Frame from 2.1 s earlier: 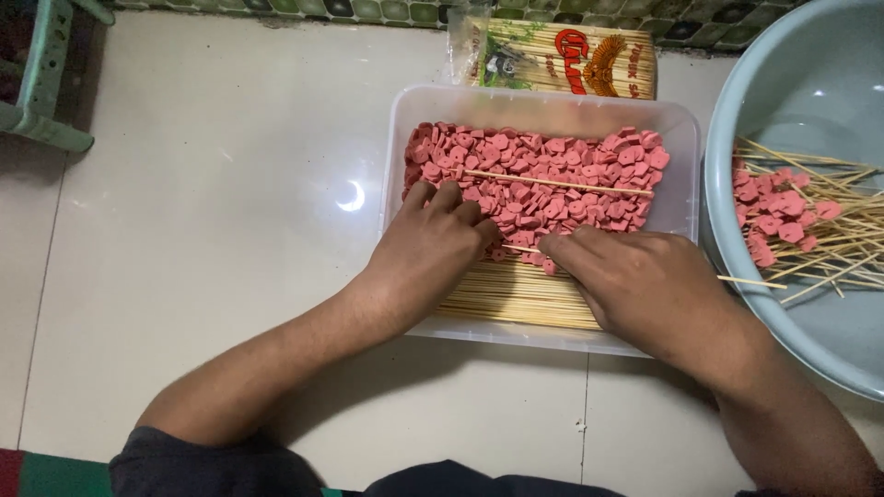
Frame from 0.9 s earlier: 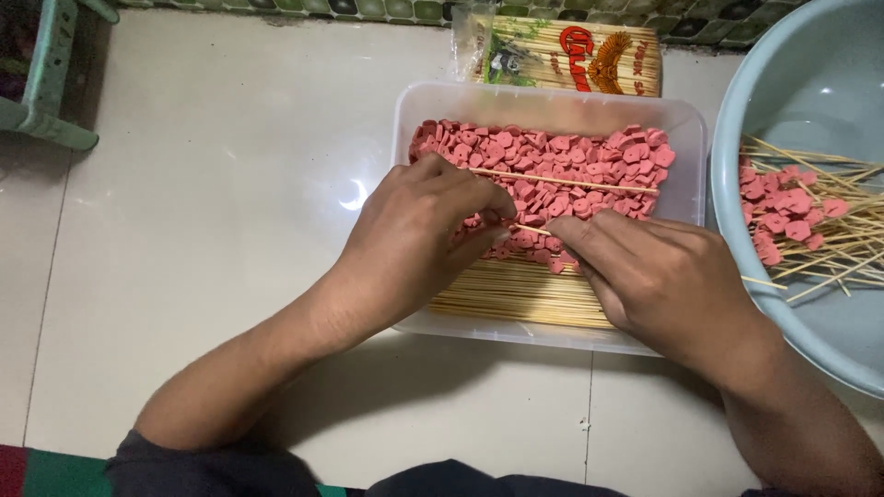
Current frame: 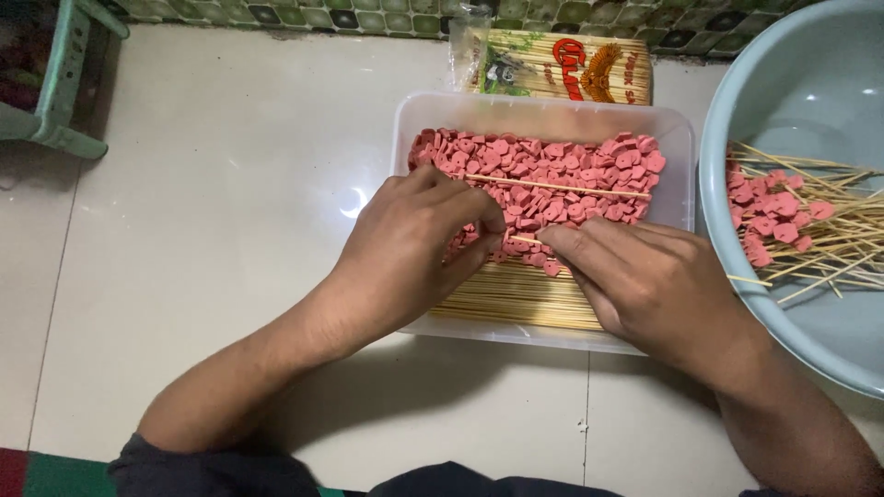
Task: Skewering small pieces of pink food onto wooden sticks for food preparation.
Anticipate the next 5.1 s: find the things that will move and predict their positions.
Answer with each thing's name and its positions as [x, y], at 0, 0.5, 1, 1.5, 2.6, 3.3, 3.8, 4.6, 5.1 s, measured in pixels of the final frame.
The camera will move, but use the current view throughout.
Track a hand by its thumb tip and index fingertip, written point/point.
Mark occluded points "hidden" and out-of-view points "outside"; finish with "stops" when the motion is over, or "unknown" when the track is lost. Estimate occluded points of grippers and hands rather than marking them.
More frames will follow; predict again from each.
wooden skewer: [633, 260] [608, 232] [577, 201] [560, 196] [557, 205] stops
left hand: [489, 242]/[484, 231] [451, 204]/[452, 199] [450, 181]/[442, 176] [442, 185]/[442, 176] [462, 276]/[467, 255] [454, 263]/[469, 259] [452, 266]/[468, 255] [457, 265]/[472, 255] [471, 240]/[454, 236]
right hand: [585, 261]/[555, 226] [590, 230]/[576, 212] [608, 212]/[587, 196] [573, 239]/[570, 198] [570, 293]/[567, 275] [537, 292]/[549, 286] [539, 295]/[545, 285] [530, 290]/[540, 277] [576, 268]/[560, 250]

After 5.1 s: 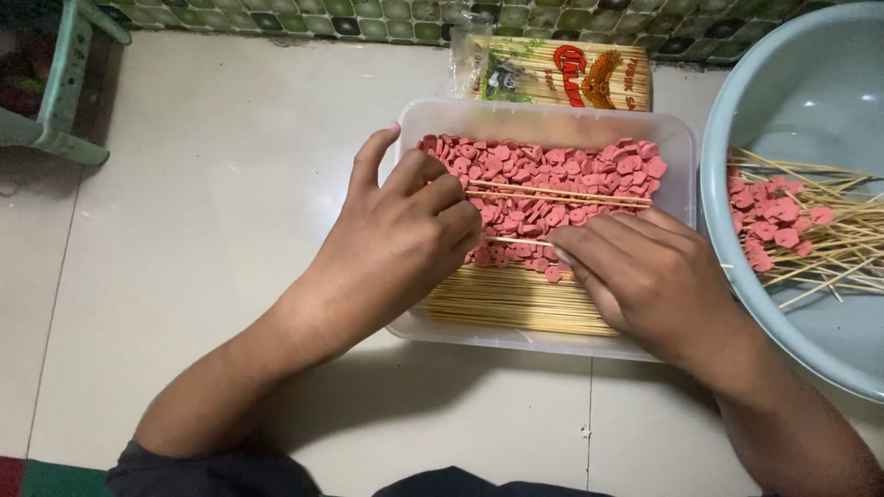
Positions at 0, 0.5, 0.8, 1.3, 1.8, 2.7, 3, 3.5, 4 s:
pale wooden skewer: [608, 253] [643, 268] [642, 271] [639, 269] [639, 264] [647, 259] [639, 260] [635, 262] [631, 261]
left hand: [472, 229]/[455, 225] [477, 248]/[471, 235] [463, 249]/[477, 236] [493, 240]/[485, 226] [498, 224]/[488, 222] [491, 264]/[492, 261] [472, 236]/[482, 225] [489, 246]/[488, 238] [484, 249]/[487, 238]
right hand: [576, 257]/[560, 239] [568, 267]/[551, 241] [562, 269]/[551, 245] [571, 264]/[549, 233] [574, 254]/[553, 222] [578, 247]/[557, 217] [576, 253]/[552, 223] [570, 263]/[545, 235] [570, 262]/[545, 233]

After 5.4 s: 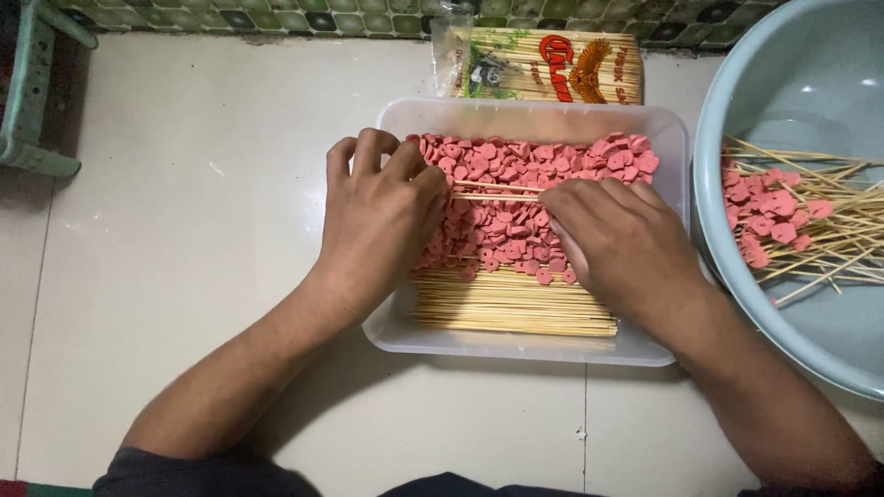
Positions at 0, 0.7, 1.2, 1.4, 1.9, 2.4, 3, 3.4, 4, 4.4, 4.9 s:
wooden skewer: hidden hidden hidden hidden hidden hidden [591, 259] [620, 276] [638, 274] stops
left hand: [440, 196]/[426, 195] [434, 194]/[424, 191] [467, 266]/[459, 259] [468, 276]/[474, 258] [460, 290]/[470, 270] [466, 277]/[469, 269] [471, 253]/[456, 239] [466, 260]/[460, 244] [460, 267]/[460, 250] [490, 252]/[479, 235] [488, 266]/[497, 238]
right hand: [560, 225]/[550, 194] [565, 231]/[552, 196] [554, 278]/[544, 260] [541, 277]/[534, 262] [531, 305]/[540, 293] [537, 291]/[536, 287] [553, 267]/[548, 252] [549, 273]/[537, 254] [560, 271]/[538, 248] [571, 261]/[547, 240] [572, 262]/[551, 241]

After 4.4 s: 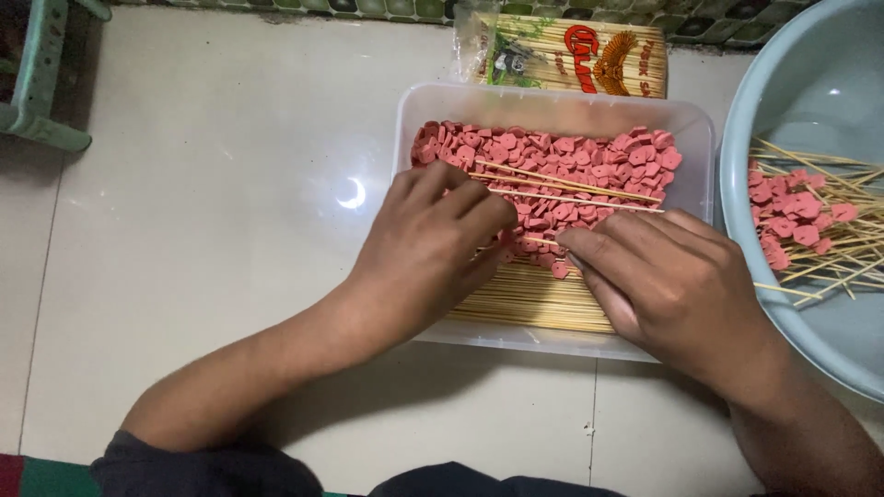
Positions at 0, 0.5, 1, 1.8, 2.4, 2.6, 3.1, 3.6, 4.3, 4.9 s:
wooden skewer: [663, 266] [659, 266] [651, 267] [626, 250] [587, 195] [579, 197] stops
left hand: [509, 242]/[499, 224] [508, 256]/[518, 227] [511, 262]/[516, 235] [484, 235]/[481, 227] [458, 185]/[449, 179] [459, 185]/[446, 182] [460, 191]/[449, 179] [499, 267]/[481, 250] [478, 301]/[489, 265] [469, 272]/[480, 266]
right hand: [592, 254]/[570, 232] [594, 255]/[574, 233] [582, 262]/[561, 234] [585, 247]/[567, 229] [611, 197]/[593, 191] [607, 211]/[588, 196] [590, 222]/[583, 208] [572, 276]/[566, 256] [551, 314]/[546, 288] [557, 286]/[562, 286]

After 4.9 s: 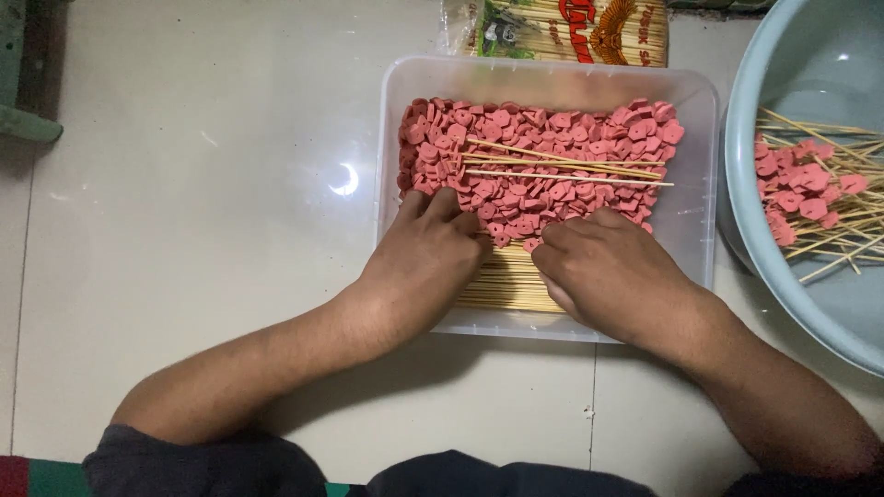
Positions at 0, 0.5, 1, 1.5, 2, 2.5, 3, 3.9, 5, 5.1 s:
wooden skewer: hidden [604, 250] [641, 262] [649, 261] [644, 263] [643, 261] [650, 260] [646, 260] [637, 261] [630, 247]
left hand: [462, 256]/[473, 249] [489, 240]/[484, 229] [497, 238]/[487, 224] [465, 238]/[472, 217] [460, 240]/[469, 217] [461, 236]/[469, 213] [502, 235]/[496, 214] [489, 251]/[499, 222] [487, 244]/[487, 234] [480, 232]/[480, 227]
right hand: [552, 268]/[556, 268] [544, 253]/[532, 226] [566, 254]/[540, 220] [573, 259]/[547, 227] [566, 264]/[542, 231] [565, 264]/[543, 233] [579, 255]/[553, 222] [584, 257]/[551, 222] [575, 266]/[545, 232] [577, 248]/[555, 221]

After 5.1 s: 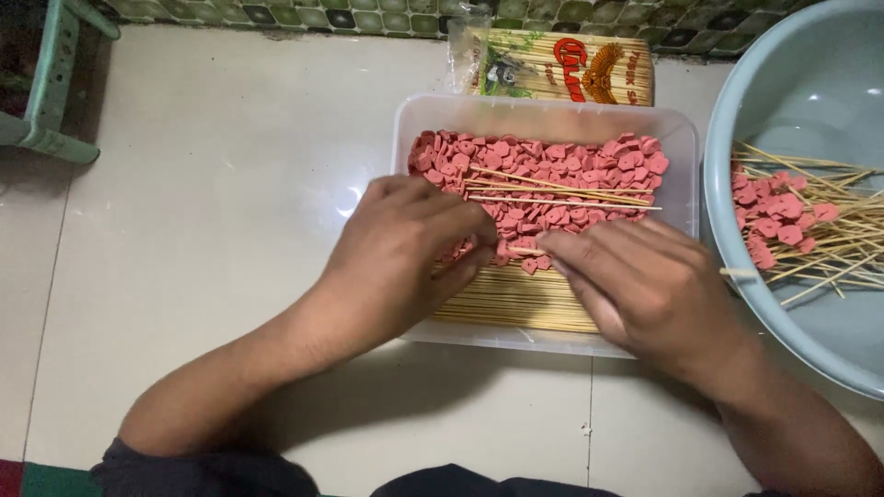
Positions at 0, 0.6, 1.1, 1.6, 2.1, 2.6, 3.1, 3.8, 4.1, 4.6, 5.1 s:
wooden skewer: [624, 261] [573, 200] [563, 198] stops
wooden skewer: hidden hidden hidden hidden hidden hidden hidden hidden hidden [575, 275] [625, 276]
left hand: [480, 245]/[479, 240] [457, 191]/[447, 182] [448, 194]/[443, 185] [448, 198]/[444, 187] [475, 240]/[463, 223] [465, 283]/[472, 265] [460, 278]/[462, 263] [441, 272]/[461, 262] [441, 274]/[463, 255] [471, 261]/[456, 246] [484, 259]/[482, 248]
right hand: [574, 261]/[552, 235] [598, 205]/[588, 190] [592, 212]/[581, 186] [593, 215]/[581, 188] [606, 256]/[600, 248] [558, 276]/[539, 257] [536, 292]/[538, 281] [546, 289]/[549, 282] [550, 283]/[558, 282] [588, 275]/[586, 263] [567, 281]/[547, 248]

